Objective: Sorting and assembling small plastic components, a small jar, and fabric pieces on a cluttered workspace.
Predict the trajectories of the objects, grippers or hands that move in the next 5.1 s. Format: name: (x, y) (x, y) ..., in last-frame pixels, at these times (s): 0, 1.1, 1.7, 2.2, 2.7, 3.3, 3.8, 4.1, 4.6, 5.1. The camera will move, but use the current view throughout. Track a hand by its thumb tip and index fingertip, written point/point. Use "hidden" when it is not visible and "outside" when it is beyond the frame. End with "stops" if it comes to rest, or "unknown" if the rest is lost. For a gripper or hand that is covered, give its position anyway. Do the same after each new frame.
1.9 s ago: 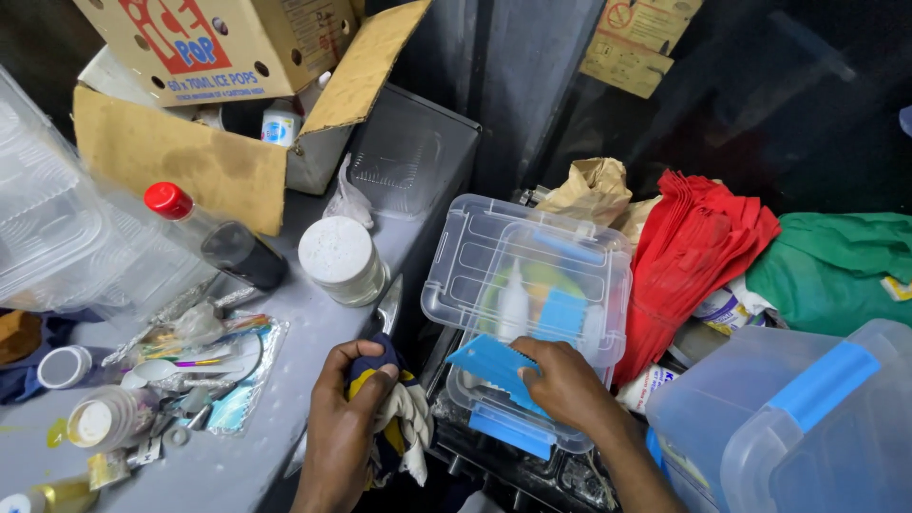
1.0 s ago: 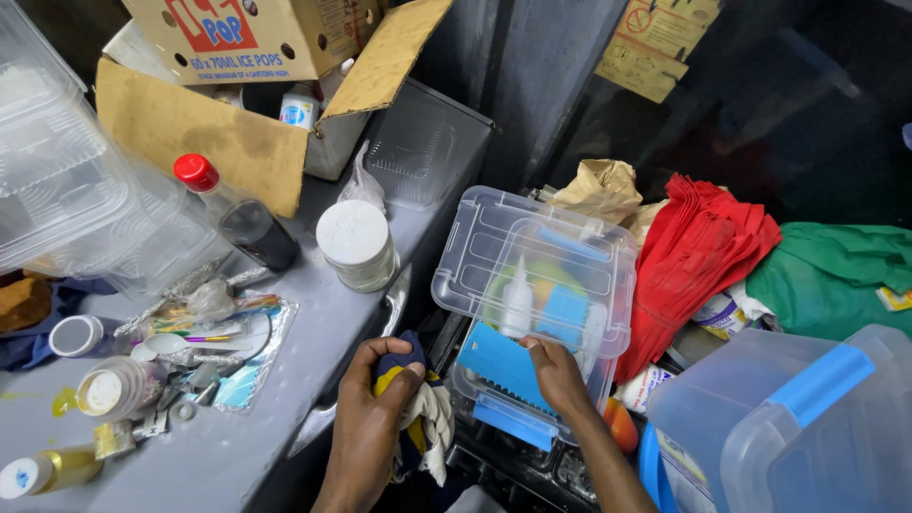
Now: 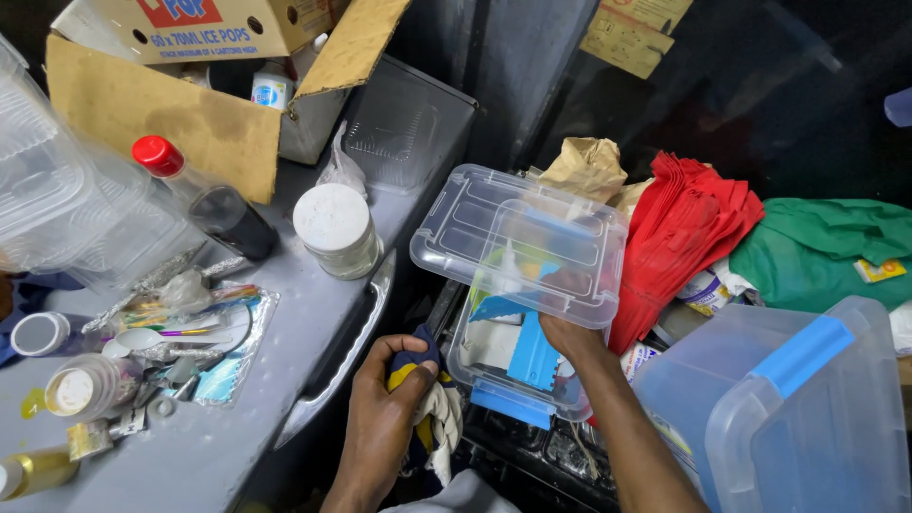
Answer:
navy, yellow and white cloth: (428, 399) (478, 349) (431, 355) (506, 289) (333, 331) (171, 422) (177, 446) (173, 445) (171, 448) (196, 435)
bright blue toothed scraper: (510, 304) (554, 298) (502, 334) stops
clear plastic box lid: (519, 244) (609, 295) stops
blue scraper in clear sleeve: (228, 362) (228, 362) (228, 362) (228, 362) (228, 362) (228, 362) (213, 353) (200, 362) (202, 354) (254, 342)
left hand: (432, 364)/(429, 353) (494, 326)/(500, 301) (427, 343)/(418, 311) (307, 391)/(315, 352) (182, 395)/(168, 380) (180, 416)/(176, 387) (158, 436)/(166, 409) (152, 437)/(161, 417) (142, 441)/(150, 421) (171, 427)/(177, 405)
right hand: (556, 293)/(548, 301) (517, 279)/(517, 274) (480, 347)/(465, 318) (499, 283)/(516, 250) (344, 284)/(332, 286) (208, 389)/(200, 414) (229, 319)/(246, 294) (207, 318)/(211, 319) (215, 298)/(222, 309) (245, 315)/(268, 305)

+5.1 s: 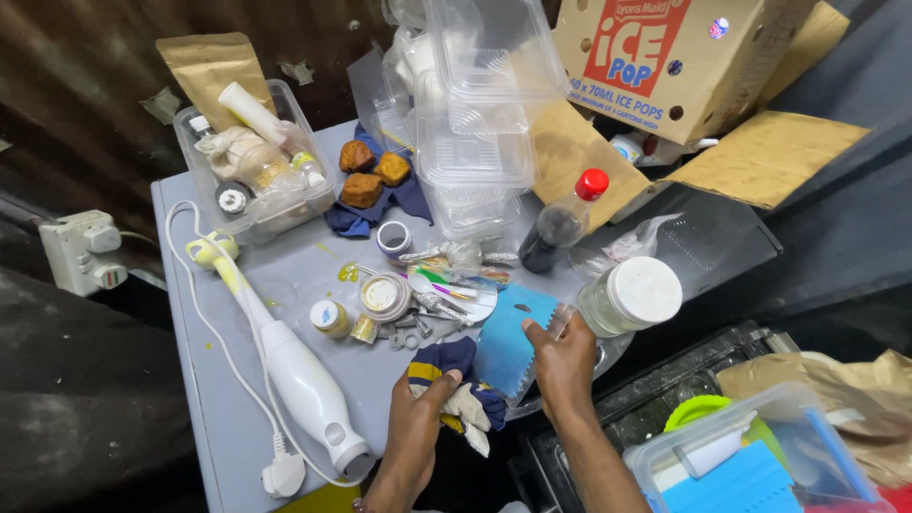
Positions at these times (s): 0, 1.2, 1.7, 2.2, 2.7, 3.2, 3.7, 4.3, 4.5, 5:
navy, yellow and white cloth: (459, 385) (488, 329) (507, 405) (513, 415) (499, 399) (662, 427) (642, 418) (572, 393) (566, 370) (539, 374)
blue scraper in clear sleeve: (516, 339) (556, 384) (578, 385) (584, 385) (608, 381) (744, 478) outside (738, 495) stops
left hand: (456, 369)/(450, 350) (504, 332)/(485, 313) (529, 380)/(525, 380) (547, 388)/(539, 382) (520, 361)/(516, 366) (698, 448)/(675, 441) (678, 424)/(664, 414) (568, 395)/(553, 369) (456, 347)/(448, 323) (387, 317)/(386, 263)
right hand: (527, 317)/(541, 318) (592, 380)/(593, 358) (611, 375)/(599, 346) (605, 379)/(613, 347) (644, 381)/(658, 365) (768, 487)/outside (790, 508)/outside (564, 406)/(568, 368) (566, 363)/(561, 344) (549, 347)/(537, 336)

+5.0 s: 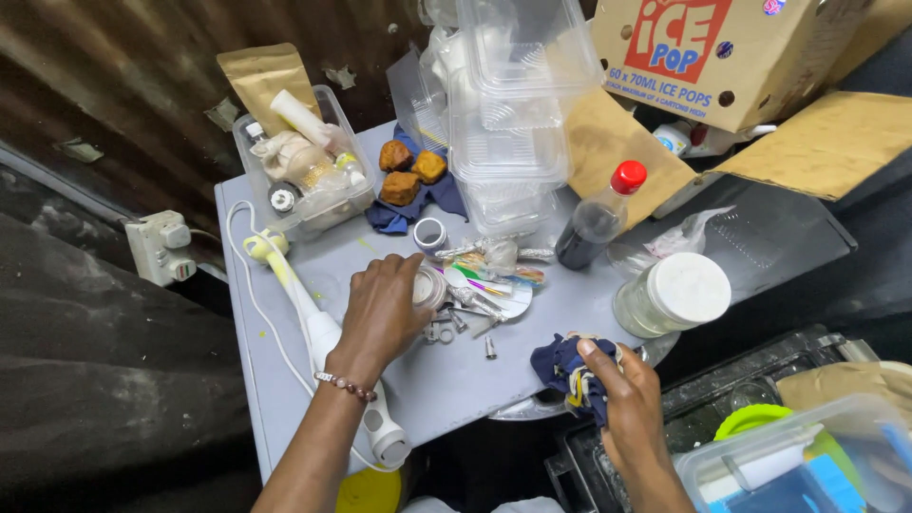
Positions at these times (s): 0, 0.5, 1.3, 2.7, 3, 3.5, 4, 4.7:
navy, yellow and white cloth: (573, 370) (565, 363) (567, 367) (607, 415) (596, 406) (562, 363) (570, 364) (563, 388)
small clear cup of pink sprinkles: (426, 288) (387, 261) (369, 236) (596, 345) (533, 336) (532, 348) (522, 354) (538, 373)
small round white cap: (420, 286) (371, 248) hidden hidden (564, 325) stops
left hand: (424, 310)/(423, 258) (386, 251)/(367, 215) (354, 225)/(361, 224) (583, 332)/(590, 316) (545, 330)/(540, 308) (529, 325)/(546, 347) (534, 330)/(540, 327) (529, 331)/(537, 350)
right hand: (583, 343)/(572, 332) (577, 335)/(567, 337) (580, 339)/(573, 341) (615, 363)/(592, 366) (596, 379)/(599, 369) (566, 376)/(552, 346) (570, 376)/(556, 343) (563, 376)/(552, 336)

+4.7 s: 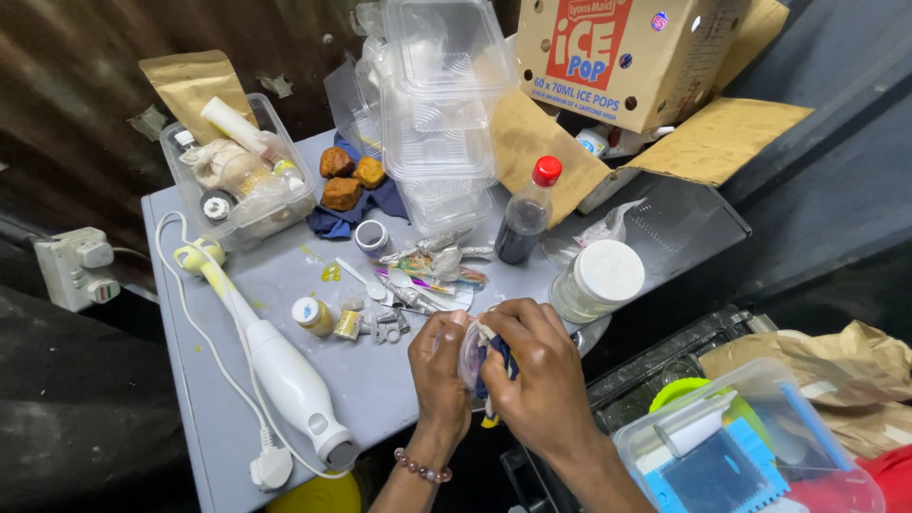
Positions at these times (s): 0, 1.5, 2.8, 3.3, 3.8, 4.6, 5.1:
navy, yellow and white cloth: (493, 363) (469, 375) (453, 376) (468, 377) (457, 371) (455, 376) (443, 366)
small clear cup of pink sprinkles: (475, 356) (427, 341) (421, 334) (426, 330) (426, 330) (413, 318) (420, 331)
left hand: (462, 315)/(471, 333) (447, 341)/(445, 316) (430, 326)/(442, 304) (455, 329)/(452, 298) (457, 326)/(455, 300) (441, 303)/(430, 290) (441, 294)/(429, 302)
right hand: (493, 352)/(482, 316) (451, 340)/(444, 333) (446, 350)/(438, 347) (462, 308)/(474, 313) (462, 318)/(461, 311) (445, 371)/(444, 322) (456, 352)/(447, 321)

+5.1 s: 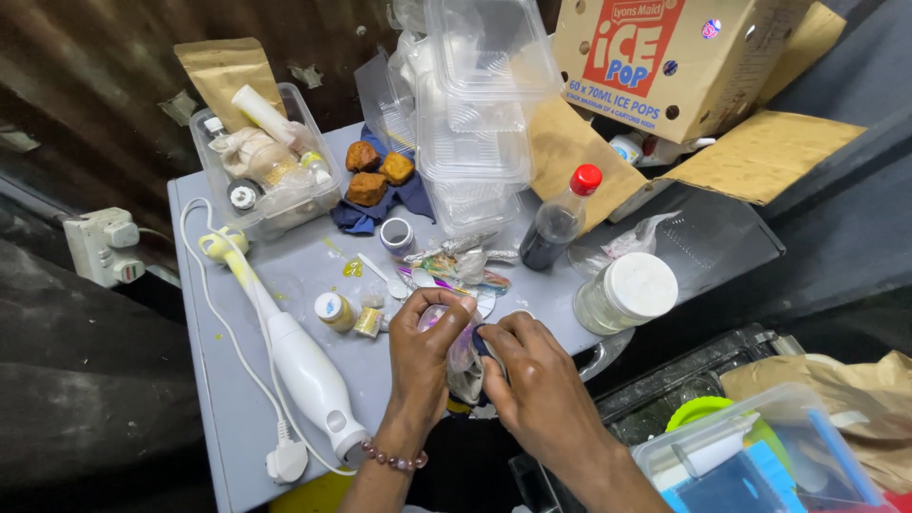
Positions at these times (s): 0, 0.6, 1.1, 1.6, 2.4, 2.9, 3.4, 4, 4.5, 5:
navy, yellow and white cloth: (470, 373) (487, 427) (494, 388) (485, 378) (497, 387) (486, 396) (471, 424) (498, 383) (499, 380) (494, 400)
small clear cup of pink sprinkles: (449, 336) (458, 333) (458, 348) (463, 360) (467, 350) (472, 360) (478, 336) (473, 354) (472, 352) (463, 318)
left hand: (472, 300)/(458, 307) (480, 315)/(467, 320) (448, 302)/(450, 319) (464, 314)/(457, 337) (455, 300)/(463, 314) (465, 304)/(472, 332) (467, 295)/(478, 325) (463, 296)/(480, 320) (458, 296)/(475, 320) (422, 278)/(451, 287)
right hand: (485, 360)/(477, 328) (488, 371)/(465, 363) (511, 363)/(497, 340) (480, 345)/(488, 335) (498, 341)/(494, 333) (508, 344)/(479, 321) (478, 367)/(458, 351) (516, 356)/(490, 335) (508, 349)/(494, 333) (489, 361)/(496, 345)

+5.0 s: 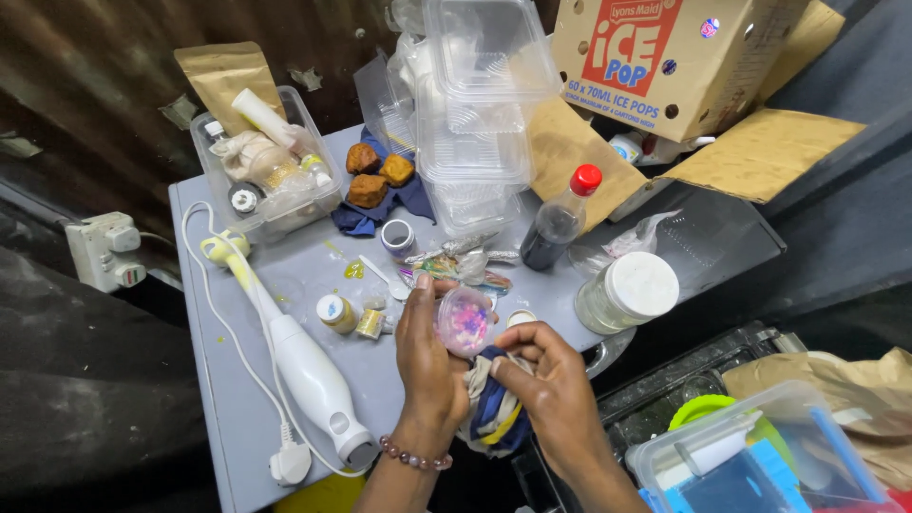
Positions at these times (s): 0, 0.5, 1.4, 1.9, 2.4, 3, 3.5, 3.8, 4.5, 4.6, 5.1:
navy, yellow and white cloth: (496, 402) (505, 388) (504, 383) (513, 378) (527, 362) (508, 383) (501, 427) (507, 407) (532, 377) (531, 367) (527, 378)
small clear cup of pink sprinkles: (465, 321) (479, 318) (464, 314) (470, 320) (479, 344) (461, 353) (465, 359) (472, 361) (475, 364) (472, 356) (475, 352)
left hand: (423, 281)/(452, 289) (448, 297)/(470, 291) (482, 305)/(469, 292) (484, 317)/(482, 300) (477, 335)/(486, 314) (492, 372)/(473, 329) (497, 378)/(476, 331) (497, 385)/(480, 334) (476, 370)/(463, 321) (476, 360)/(461, 314) (493, 337)/(498, 320)
right hand: (491, 363)/(498, 347) (513, 351)/(503, 340) (499, 339)/(492, 334) (500, 328)/(506, 326) (525, 294)/(540, 286) (509, 350)/(493, 336) (497, 368)/(489, 365) (524, 350)/(504, 338) (542, 339)/(545, 323) (546, 345)/(548, 312) (520, 329)/(530, 309)

